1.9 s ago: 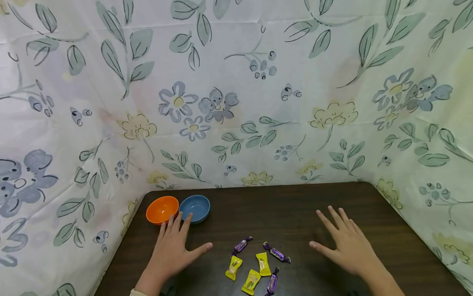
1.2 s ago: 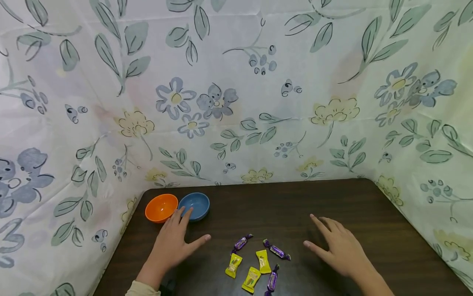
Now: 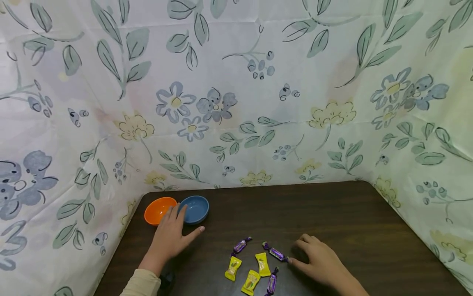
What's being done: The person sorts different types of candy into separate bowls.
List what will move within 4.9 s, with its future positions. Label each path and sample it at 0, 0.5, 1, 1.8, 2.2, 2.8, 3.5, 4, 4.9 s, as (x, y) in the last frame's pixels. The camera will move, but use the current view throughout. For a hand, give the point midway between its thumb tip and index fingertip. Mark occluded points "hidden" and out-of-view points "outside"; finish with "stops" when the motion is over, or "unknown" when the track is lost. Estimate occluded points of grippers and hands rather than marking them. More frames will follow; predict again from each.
purple wrapped candy: (276, 253) (276, 253) (276, 253) (276, 253) (274, 251) (273, 250) (273, 248) (268, 243) (262, 239)
left hand: (193, 217) (190, 210) stops
right hand: (290, 257) (282, 255) (277, 258) (276, 260) (275, 258) (272, 258) (273, 256) (269, 249) (261, 243)

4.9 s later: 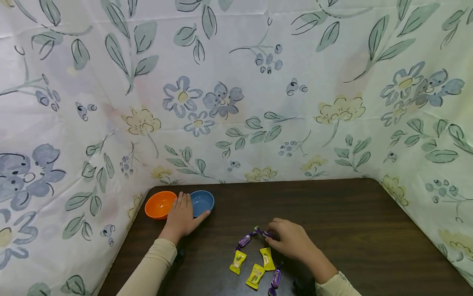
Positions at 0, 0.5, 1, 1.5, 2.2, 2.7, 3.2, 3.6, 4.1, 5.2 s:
purple wrapped candy: (267, 234) (264, 231) (253, 221) (236, 212) (216, 201) (205, 204) (202, 208) stops
right hand: (266, 239) (263, 236) (251, 227) (235, 216) (214, 204) (204, 201) (217, 202) (228, 213) (245, 238) (246, 234)

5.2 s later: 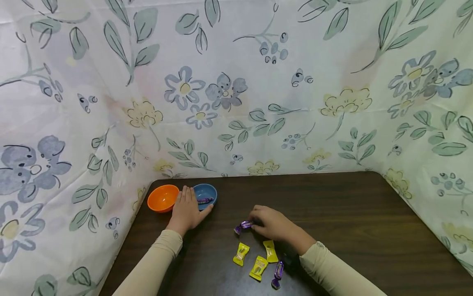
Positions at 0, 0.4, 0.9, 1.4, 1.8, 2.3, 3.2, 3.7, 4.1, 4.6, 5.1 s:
purple wrapped candy: (244, 226) (245, 213) (235, 200) (223, 192) (215, 192) (211, 194) (206, 201) stops
right hand: (249, 228) (251, 215) (240, 203) (226, 195) (218, 193) (213, 194) (217, 210) (238, 231) (261, 253) (279, 268) (280, 272)

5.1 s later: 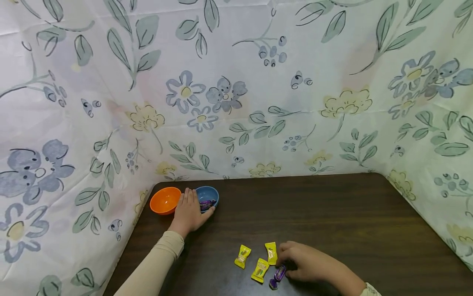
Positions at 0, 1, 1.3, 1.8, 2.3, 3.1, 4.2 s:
purple wrapped candy: (279, 275) (268, 252) (267, 231) (253, 212) (235, 198) (212, 195) (210, 199)
right hand: (281, 274) (272, 257) (270, 236) (257, 217) (238, 202) (214, 198) (236, 221)

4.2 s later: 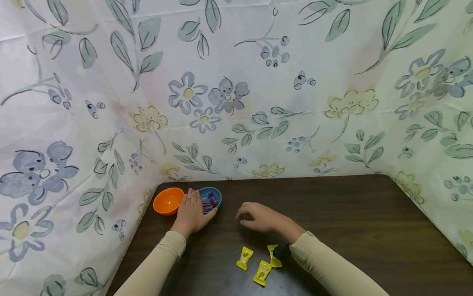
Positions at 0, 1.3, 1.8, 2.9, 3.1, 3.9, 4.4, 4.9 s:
yellow wrapped candy: (274, 257) (274, 257) (279, 258) (276, 257) (276, 256) (264, 245) (253, 241) (238, 238)
left hand: (206, 202) (204, 202) (189, 198) (167, 200) stops
right hand: (238, 222) (275, 262) (276, 262) (272, 262) (271, 262) (260, 251) (249, 246) (234, 241)

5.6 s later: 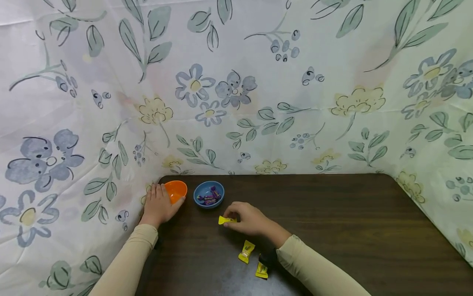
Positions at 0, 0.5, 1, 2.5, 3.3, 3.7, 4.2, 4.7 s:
yellow wrapped candy: (228, 220) (220, 212) (215, 206) (204, 197) (198, 195) (197, 193) (186, 188) (180, 201)
right hand: (223, 224) (216, 215) (210, 209) (199, 199) (192, 197) (193, 194) (182, 188) (195, 193)

